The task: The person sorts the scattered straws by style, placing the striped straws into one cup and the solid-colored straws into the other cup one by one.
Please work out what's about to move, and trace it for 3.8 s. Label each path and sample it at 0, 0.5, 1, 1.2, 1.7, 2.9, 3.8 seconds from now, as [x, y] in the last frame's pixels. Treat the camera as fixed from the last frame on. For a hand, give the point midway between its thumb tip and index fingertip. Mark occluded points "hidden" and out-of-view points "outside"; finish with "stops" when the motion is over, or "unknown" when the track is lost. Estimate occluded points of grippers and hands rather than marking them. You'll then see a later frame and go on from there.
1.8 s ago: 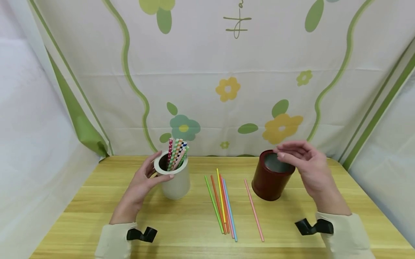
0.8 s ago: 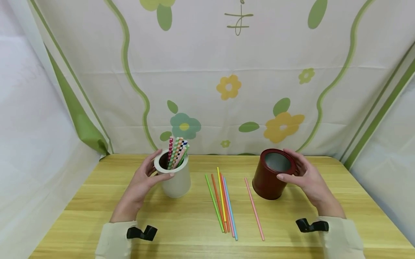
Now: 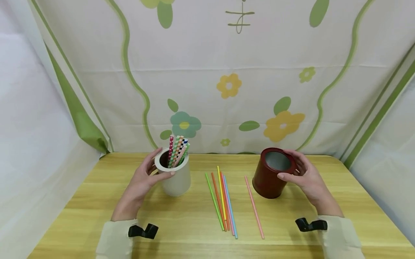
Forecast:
green straw: [215, 201] [215, 201] [215, 201] [215, 202] [216, 201] [237, 185] [246, 148]
left hand: [165, 160] [180, 157] [213, 193] [210, 191] [212, 188] [228, 159] [230, 132]

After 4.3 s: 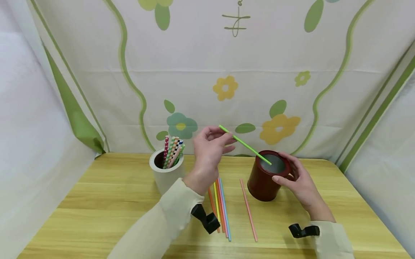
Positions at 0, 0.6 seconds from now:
green straw: [245, 145] [252, 154]
left hand: [230, 132] [238, 141]

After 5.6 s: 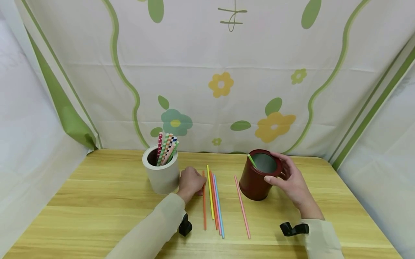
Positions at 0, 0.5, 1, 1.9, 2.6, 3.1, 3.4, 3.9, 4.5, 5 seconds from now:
orange straw: [204, 200] [204, 199] [204, 202] [214, 180] [215, 144] [228, 140] [236, 145] [244, 153] [249, 161] [250, 161]
left hand: [202, 184] [203, 183] [208, 178] [212, 154] [204, 127] [215, 123] [224, 131] [235, 145] [240, 158] [247, 160]

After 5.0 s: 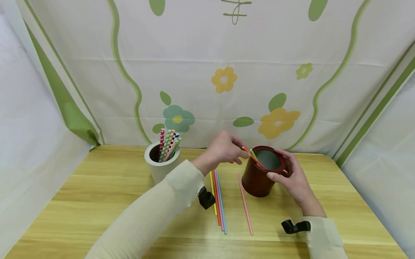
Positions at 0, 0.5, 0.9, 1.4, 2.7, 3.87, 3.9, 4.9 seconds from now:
yellow straw: [213, 189] [213, 189] [213, 189] [213, 189] [213, 188] [214, 189] [214, 189] [218, 179]
left hand: [250, 157] [251, 157] [248, 157] [234, 166] [212, 178] [211, 182] [211, 182] [220, 165]

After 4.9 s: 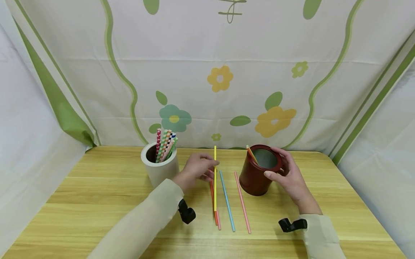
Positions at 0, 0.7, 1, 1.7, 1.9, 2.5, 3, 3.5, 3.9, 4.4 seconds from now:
yellow straw: [215, 178] [220, 170] [219, 161] [217, 140] [222, 139] [234, 145] [239, 149] [245, 156] [248, 155] [252, 157]
left hand: [218, 164] [217, 155] [214, 149] [209, 132] [211, 131] [229, 138] [234, 143] [241, 155] [243, 154] [247, 156]

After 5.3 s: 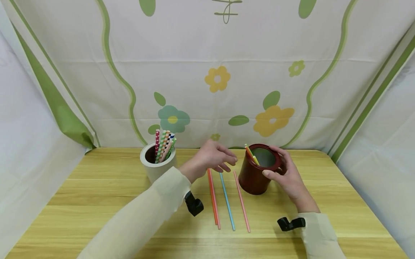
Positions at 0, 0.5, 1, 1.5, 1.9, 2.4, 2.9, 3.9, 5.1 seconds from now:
left hand: [237, 161] [220, 167] [209, 175] [211, 179] [210, 180] [210, 179] [210, 178] [209, 177] [213, 166]

